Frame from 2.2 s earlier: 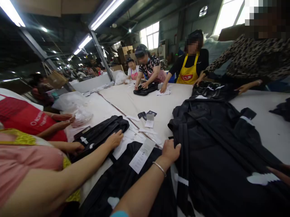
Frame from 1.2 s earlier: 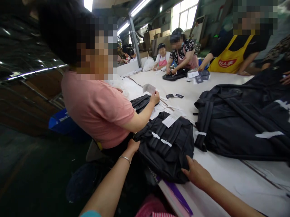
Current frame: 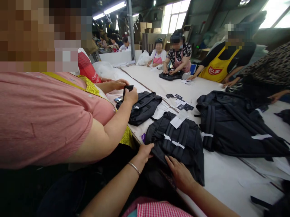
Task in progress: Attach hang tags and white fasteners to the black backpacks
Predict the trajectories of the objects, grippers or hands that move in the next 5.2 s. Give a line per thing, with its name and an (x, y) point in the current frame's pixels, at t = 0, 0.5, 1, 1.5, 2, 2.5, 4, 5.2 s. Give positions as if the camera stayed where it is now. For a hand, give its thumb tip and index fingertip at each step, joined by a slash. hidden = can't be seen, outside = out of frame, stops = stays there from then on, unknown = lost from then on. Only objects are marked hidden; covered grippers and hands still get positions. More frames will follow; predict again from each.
black backpack with white hang tag: (174, 146) (175, 144) (176, 144) (175, 142) (176, 143) (174, 143) (175, 142) (194, 143)
white strap fastener: (178, 145) (178, 145) (178, 145) (178, 145) (178, 145) (192, 135) (176, 145) (200, 145)
left hand: (153, 144)/(152, 145) (164, 172)/(171, 163) unknown
right hand: (177, 174)/(167, 158) (180, 166)/(168, 154) (182, 182)/(175, 166) (196, 160)/(192, 153) (192, 140)/(190, 138) (210, 137)/(208, 136) (186, 141)/(184, 142) (217, 142)/(216, 145)

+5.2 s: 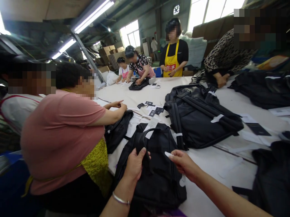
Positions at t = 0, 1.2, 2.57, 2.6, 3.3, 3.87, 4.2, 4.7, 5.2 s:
white strap fastener: (169, 156) (168, 188) (173, 187) (173, 186) (170, 178) (169, 177) (171, 176) (190, 157) (180, 155)
left hand: (146, 148)/(145, 149) (148, 151)/(147, 155) (158, 183)/(161, 181) (159, 184)/(161, 181) (160, 189)/(158, 182) (160, 175)/(164, 178) (164, 178)/(165, 179) (163, 178)/(161, 180) (157, 175)/(157, 178)
right hand: (170, 155)/(173, 156) (169, 180)/(162, 179) (161, 169)/(162, 175) (161, 168)/(162, 175) (161, 169)/(163, 171) (160, 169)/(163, 171) (161, 167)/(163, 172) (195, 156)/(193, 155) (182, 159)/(182, 164)

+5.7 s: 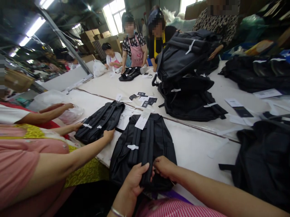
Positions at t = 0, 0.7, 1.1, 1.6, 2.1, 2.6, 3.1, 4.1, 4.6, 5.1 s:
black backpack with white hang tag: (143, 151) (140, 153) (137, 153) (137, 154) (137, 154) (139, 152) (138, 153) (139, 153) stops
white strap fastener: (164, 152) (149, 168) (142, 164) (138, 162) (140, 162) (145, 162) (146, 164) (149, 163) (147, 163) (149, 160)
left hand: (150, 163)/(152, 167) (148, 165)/(148, 164) (145, 165)/(145, 162) (144, 165)/(146, 161) (145, 167)/(147, 166) (147, 166)/(149, 160) (147, 166)/(150, 161) (148, 166)/(152, 162) (149, 167)/(152, 166) (151, 165)/(153, 161)
right hand: (154, 166)/(155, 168) (147, 159)/(150, 162) (151, 164)/(156, 167) (149, 163)/(153, 165) (151, 167)/(146, 162) (145, 161)/(143, 159) (144, 163)/(143, 163) (146, 161)/(144, 163) (140, 157)/(141, 159) (153, 159)/(157, 165)

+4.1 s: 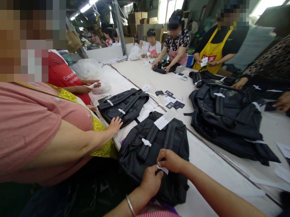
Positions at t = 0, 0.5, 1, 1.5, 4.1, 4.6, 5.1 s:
black backpack with white hang tag: (156, 153) (155, 152) (157, 152) (159, 152) hidden (160, 137) (158, 144)
white strap fastener: (146, 142) (146, 142) (146, 142) (146, 142) hidden (151, 139) (153, 149)
left hand: (162, 171)/(166, 169) (162, 172)/(165, 173) (168, 173)/(168, 169) (169, 165)/(168, 168) unknown
right hand: (160, 165)/(158, 165) (156, 158)/(156, 160) (168, 167)/(172, 175) (174, 167)/(177, 174) unknown

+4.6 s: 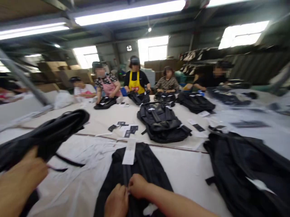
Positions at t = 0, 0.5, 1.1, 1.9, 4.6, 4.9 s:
black backpack with white hang tag: (135, 181) (135, 193) outside outside hidden (135, 196)
white strap fastener: (128, 190) (133, 202) (134, 185) outside (112, 212) outside
right hand: (129, 188)/(131, 187) (126, 184)/(129, 189) (134, 182)/(138, 184) outside (116, 209)/outside outside

